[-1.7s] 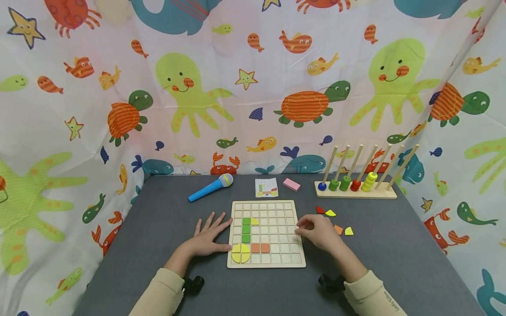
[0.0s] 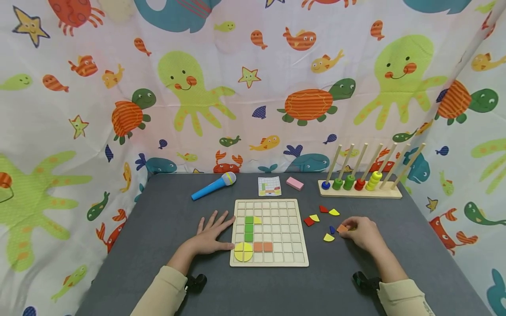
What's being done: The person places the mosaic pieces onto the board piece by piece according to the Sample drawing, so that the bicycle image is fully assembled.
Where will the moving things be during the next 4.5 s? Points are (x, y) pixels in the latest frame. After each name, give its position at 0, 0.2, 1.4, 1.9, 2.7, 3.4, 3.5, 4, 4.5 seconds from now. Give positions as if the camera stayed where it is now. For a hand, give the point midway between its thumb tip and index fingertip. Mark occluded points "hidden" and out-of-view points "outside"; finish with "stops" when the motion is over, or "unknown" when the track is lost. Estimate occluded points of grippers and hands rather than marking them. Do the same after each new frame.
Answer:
orange square tile: (342, 229) (339, 225) (300, 226) (291, 237) (278, 245) stops
right hand: (342, 228) (337, 225) (302, 225) (292, 232) (279, 241) (278, 244) (278, 244) (284, 236) (295, 228)

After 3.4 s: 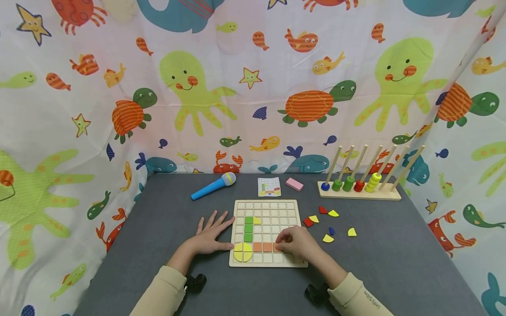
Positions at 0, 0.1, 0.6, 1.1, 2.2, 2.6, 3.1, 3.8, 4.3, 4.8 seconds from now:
red quarter-circle tile: (323, 210) (323, 210) (323, 210) (323, 210) (323, 210) (322, 209) (322, 209) (310, 213) (295, 228) (288, 236)
right hand: (277, 244) (278, 244) (284, 237) (294, 228) (321, 209) (322, 208) (323, 210) (310, 209) (296, 224) (289, 231)

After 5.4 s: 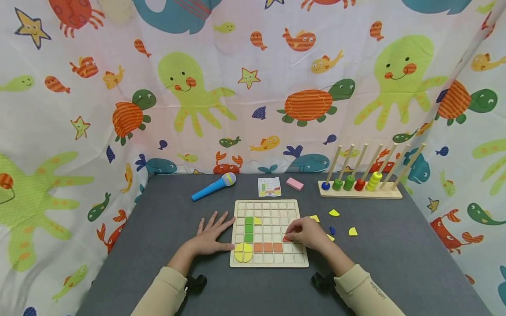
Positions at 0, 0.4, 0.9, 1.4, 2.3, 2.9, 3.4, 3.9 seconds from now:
red square tile: (309, 222) (309, 222) (309, 222) (311, 222) (298, 229) (295, 238) stops
right hand: (287, 235) (293, 228) (306, 220) (309, 222) (299, 226) (296, 232) (297, 232) (307, 222)

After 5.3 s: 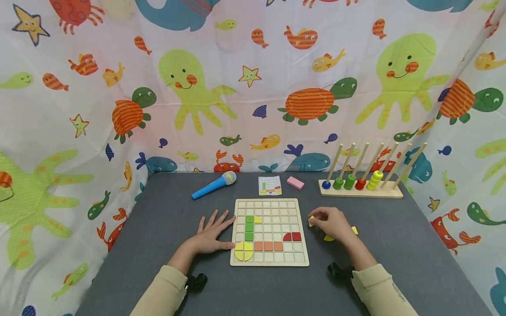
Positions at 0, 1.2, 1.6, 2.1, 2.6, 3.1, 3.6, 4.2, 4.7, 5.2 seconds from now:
yellow quarter-circle tile: (311, 219) (290, 244) stops
yellow quarter-circle tile: (335, 211) (335, 211) (335, 211) (335, 211) (335, 211) (335, 211) (334, 211) (326, 210) (315, 214) (304, 231)
right hand: (311, 217) (291, 239) (289, 243) (294, 232) (312, 212) (331, 207) (336, 211) (327, 212) (315, 212) (303, 228)

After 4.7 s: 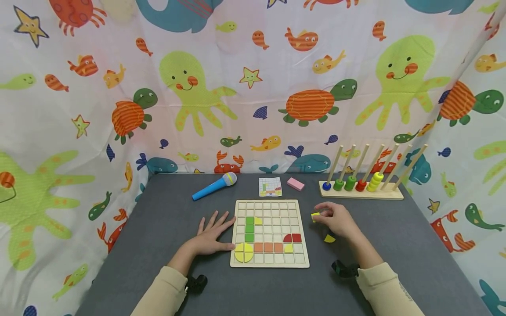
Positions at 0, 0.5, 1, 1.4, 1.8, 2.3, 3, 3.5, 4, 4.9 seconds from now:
yellow quarter-circle tile: (315, 215) (304, 232) (299, 246) stops
yellow quarter-circle tile: (353, 233) (353, 233) (353, 233) (353, 233) (353, 233) (353, 233) (353, 233) (353, 233) (353, 232) (340, 223)
right hand: (315, 214) (304, 229) (299, 241) (298, 245) (299, 245) (307, 237) (309, 236) (338, 226) (354, 231) (337, 223)

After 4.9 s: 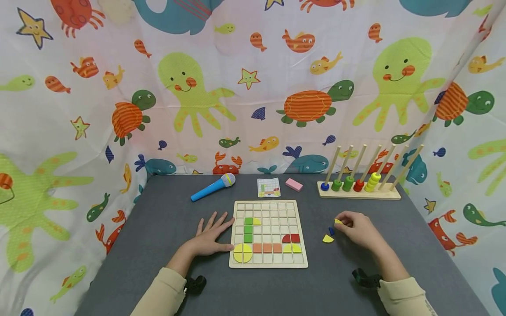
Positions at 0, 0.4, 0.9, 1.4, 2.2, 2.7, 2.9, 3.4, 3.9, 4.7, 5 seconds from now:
yellow quarter-circle tile: (338, 222) (326, 225) (308, 240) (300, 257) stops
yellow quarter-circle tile: (327, 239) (327, 239) (327, 239) (327, 239) (327, 239) (327, 239) (327, 239) (326, 238) (329, 238) (310, 239) (300, 248)
right hand: (335, 222) (324, 226) (310, 237) (301, 251) (302, 251) (320, 237) (327, 235) (326, 236) (329, 239) (310, 240) (302, 244)

